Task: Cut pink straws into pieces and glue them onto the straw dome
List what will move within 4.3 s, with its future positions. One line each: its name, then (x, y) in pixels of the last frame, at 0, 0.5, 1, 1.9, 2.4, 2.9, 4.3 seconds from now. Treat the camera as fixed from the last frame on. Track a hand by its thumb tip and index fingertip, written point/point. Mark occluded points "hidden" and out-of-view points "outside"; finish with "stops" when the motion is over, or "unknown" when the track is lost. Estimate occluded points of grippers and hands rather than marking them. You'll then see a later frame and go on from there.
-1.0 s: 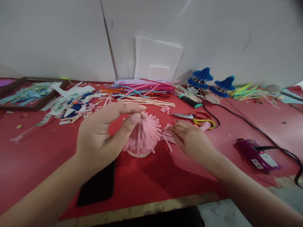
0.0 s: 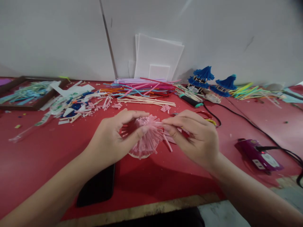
short pink straw piece: (158, 124) (159, 128) (170, 159) (162, 135) (152, 132) (151, 133) (150, 134)
left hand: (146, 128)/(148, 116) (153, 132)/(155, 125) (145, 139)/(148, 148) (142, 130)/(142, 103) (144, 131)/(141, 108) (147, 131)/(147, 110) (151, 124)/(148, 110)
right hand: (167, 126)/(161, 125) (165, 130)/(159, 130) (161, 160)/(163, 163) (172, 148)/(175, 155) (162, 144)/(159, 149) (160, 146)/(159, 153) (153, 143)/(154, 148)

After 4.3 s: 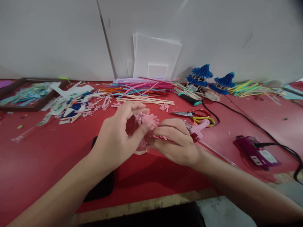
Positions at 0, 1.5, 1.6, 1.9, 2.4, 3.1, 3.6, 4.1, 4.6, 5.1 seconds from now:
pink hot glue gun: (196, 130) (196, 130) (196, 130) (196, 130) (196, 130) (200, 122) (190, 140) (186, 142) (183, 140) (182, 140)
pink straw dome: (143, 131) (144, 132) (144, 132) (144, 132) (135, 130) stops
left hand: (148, 122)/(145, 109) (144, 121)/(145, 111) (144, 122)/(145, 111) (145, 121)/(145, 110) (132, 112)/(138, 101) (104, 103)/(112, 105) (106, 111)/(102, 114) (107, 111)/(103, 113) (103, 113)/(100, 116) (109, 120)/(107, 118)
right hand: (151, 141)/(152, 145) (142, 140)/(138, 139) (142, 139)/(138, 140) (143, 150)/(140, 140) (205, 127)/(193, 119) (190, 131)/(187, 124) (184, 142)/(179, 135) (182, 142)/(179, 139) (180, 142)/(178, 138) (179, 141)/(178, 138)

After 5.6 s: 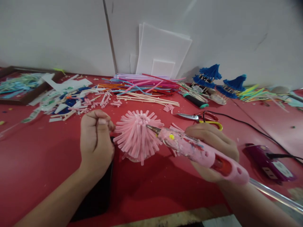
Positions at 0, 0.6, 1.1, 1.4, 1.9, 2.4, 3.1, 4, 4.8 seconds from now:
pink hot glue gun: (201, 153) (201, 152) (202, 151) (204, 151) (211, 154) (198, 157) (200, 160) (209, 136) (210, 135)
short pink straw piece: (173, 149) (173, 149) (173, 149) (173, 149) (173, 149) (173, 149) (173, 149) (173, 149) (188, 117)
left hand: (106, 119)/(107, 120) (111, 116)/(108, 112) (116, 115)/(113, 116) (114, 113)/(106, 114) (109, 118)/(109, 116) (115, 120)/(114, 119) (114, 121)/(115, 119) (117, 115)/(111, 115) (140, 93)/(143, 82)
right hand: (190, 145)/(186, 140) (189, 145)/(189, 143) (195, 149)/(195, 147) (200, 151)/(198, 147) (200, 149)/(194, 143) (188, 146)/(184, 143) (200, 149)/(195, 151) (220, 129)/(202, 126) (187, 132)/(195, 142)

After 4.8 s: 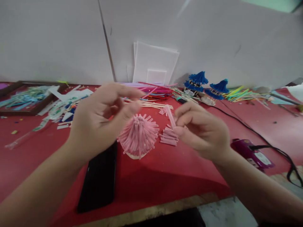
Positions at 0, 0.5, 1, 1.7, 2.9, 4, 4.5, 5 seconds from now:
short pink straw piece: (171, 118) (169, 99) (160, 98) (153, 115) (147, 134) stops
left hand: (136, 103)/(139, 95) (149, 94)/(150, 101) (141, 97)/(148, 103) (131, 105)/(140, 110) (143, 122)/(139, 105) (143, 123)/(141, 115) (146, 127)/(142, 115) (148, 129)/(142, 115)
right hand: (171, 129)/(178, 135) (165, 93)/(177, 102) (148, 103)/(150, 101) (165, 117)/(162, 119) (155, 144)/(152, 146) stops

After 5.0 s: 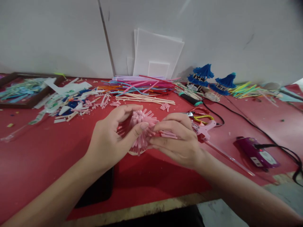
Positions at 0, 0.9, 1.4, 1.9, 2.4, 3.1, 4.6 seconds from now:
short pink straw piece: hidden hidden hidden (164, 120) (168, 121) (160, 142) (150, 131)
left hand: (147, 124)/(141, 109) (112, 112)/(127, 110) (134, 123)/(135, 108) (150, 119)/(152, 125) (142, 116)/(143, 123) (145, 126)/(144, 137) (145, 124)/(142, 108)
right hand: (153, 139)/(151, 143) (169, 131)/(168, 132) (169, 123)/(168, 126) (157, 123)/(156, 123) (154, 130)/(155, 121) (172, 151)/(165, 146) (156, 141)/(153, 141)

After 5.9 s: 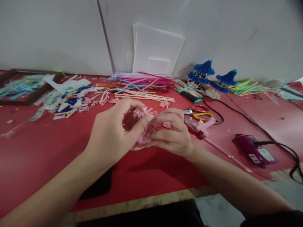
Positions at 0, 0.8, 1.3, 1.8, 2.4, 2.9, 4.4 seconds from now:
pink hot glue gun: (200, 127) (200, 127) (200, 127) (200, 127) (200, 127) (217, 112) (193, 139)
left hand: (146, 115)/(142, 111) (147, 116)/(143, 111) (147, 117)/(143, 111) (145, 115)/(140, 105) (136, 116)/(141, 103) (136, 112)/(140, 108) (130, 138)/(131, 110)
right hand: (148, 144)/(149, 137) (146, 143)/(144, 136) (146, 135)/(142, 137) (166, 134)/(166, 113) (209, 125)/(195, 115) (201, 119)/(200, 117) (195, 140)/(192, 139)

